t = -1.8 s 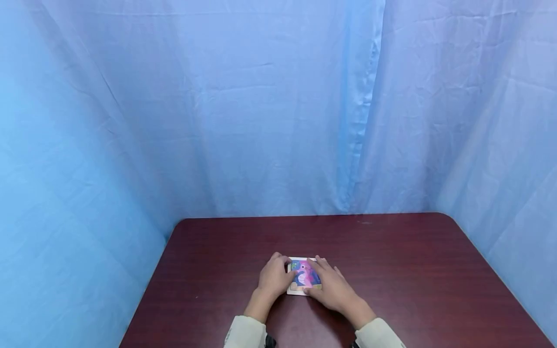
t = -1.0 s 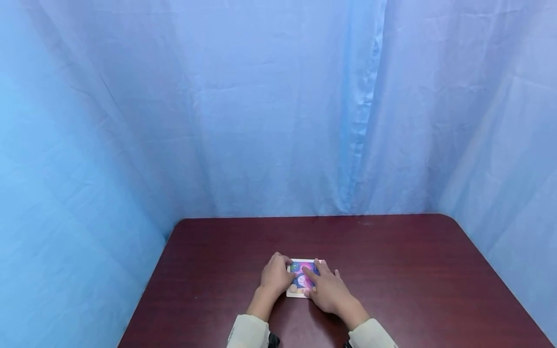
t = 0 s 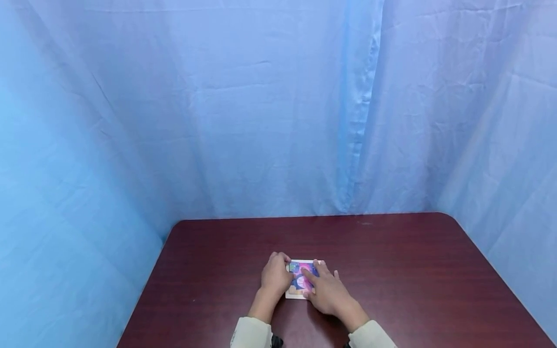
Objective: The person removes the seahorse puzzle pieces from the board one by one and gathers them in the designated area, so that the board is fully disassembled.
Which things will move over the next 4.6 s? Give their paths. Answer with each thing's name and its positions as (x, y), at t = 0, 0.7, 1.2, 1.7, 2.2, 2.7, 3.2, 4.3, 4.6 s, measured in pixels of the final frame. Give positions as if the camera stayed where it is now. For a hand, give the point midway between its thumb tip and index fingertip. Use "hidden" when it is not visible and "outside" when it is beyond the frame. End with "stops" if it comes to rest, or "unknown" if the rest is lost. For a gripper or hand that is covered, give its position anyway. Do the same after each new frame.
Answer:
teal and blue corner puzzle piece: (294, 268) (295, 267) (295, 265) (286, 263) (266, 264) (252, 268) stops
left hand: (295, 267) (297, 265) (297, 263) (286, 261) (267, 259) (253, 265) (251, 262) (285, 266) (296, 270)

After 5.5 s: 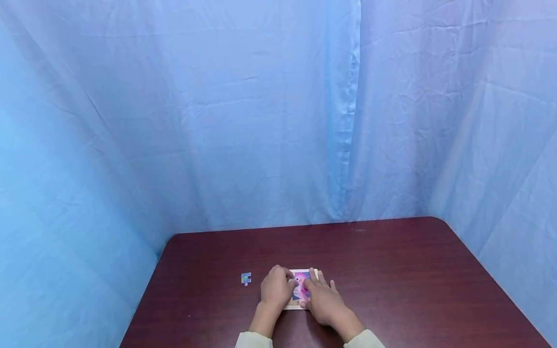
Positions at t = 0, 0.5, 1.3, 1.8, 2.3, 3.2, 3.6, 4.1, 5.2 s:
pink edge puzzle piece: (301, 276) (301, 276) (297, 274) (288, 276) (274, 277) (260, 277) (258, 275) hidden (257, 278)
left hand: (297, 278) (297, 276) (297, 275) (286, 274) (272, 275) (257, 275) (256, 274) (270, 274) (307, 278)

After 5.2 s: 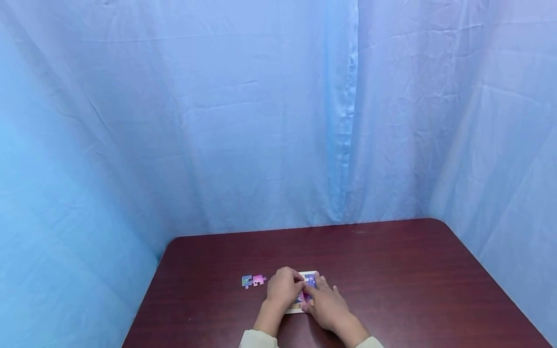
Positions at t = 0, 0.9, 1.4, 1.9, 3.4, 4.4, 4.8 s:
blue and purple corner puzzle piece: (310, 279) (311, 279) (311, 279) (311, 277) (270, 276) stops
left hand: (308, 280) (311, 280) (310, 279) (309, 278) (271, 276) stops

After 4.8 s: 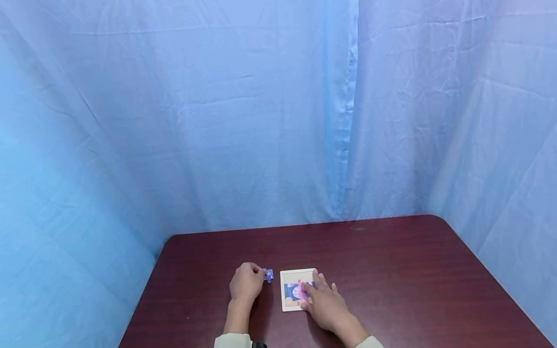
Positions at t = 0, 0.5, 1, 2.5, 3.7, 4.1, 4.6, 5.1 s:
blue and white edge puzzle piece: (290, 291) (290, 291) (290, 291) (290, 290) (264, 294) (251, 295) stops
left hand: (268, 271) (283, 275) (294, 288) (289, 286) (265, 286) (254, 286) (250, 285) (247, 286)

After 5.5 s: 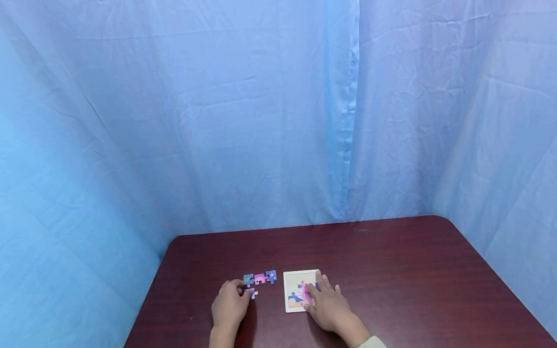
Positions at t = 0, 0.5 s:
left hand: (253, 286) (266, 288)

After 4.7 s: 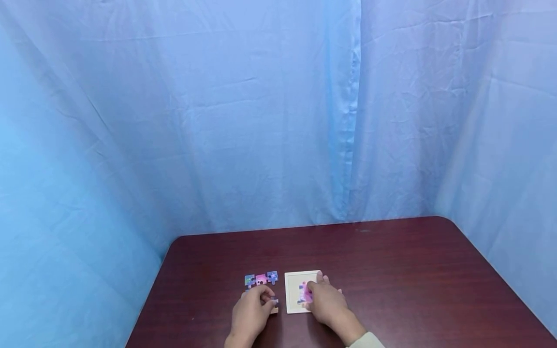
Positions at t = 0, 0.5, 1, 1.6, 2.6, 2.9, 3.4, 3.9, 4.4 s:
peach and blue corner puzzle piece: (274, 306) (266, 311) (262, 312) (255, 309) stops
left hand: (279, 298) (269, 303) (264, 301) (258, 297) (258, 298) (271, 299) (292, 299) (302, 289) (306, 284)

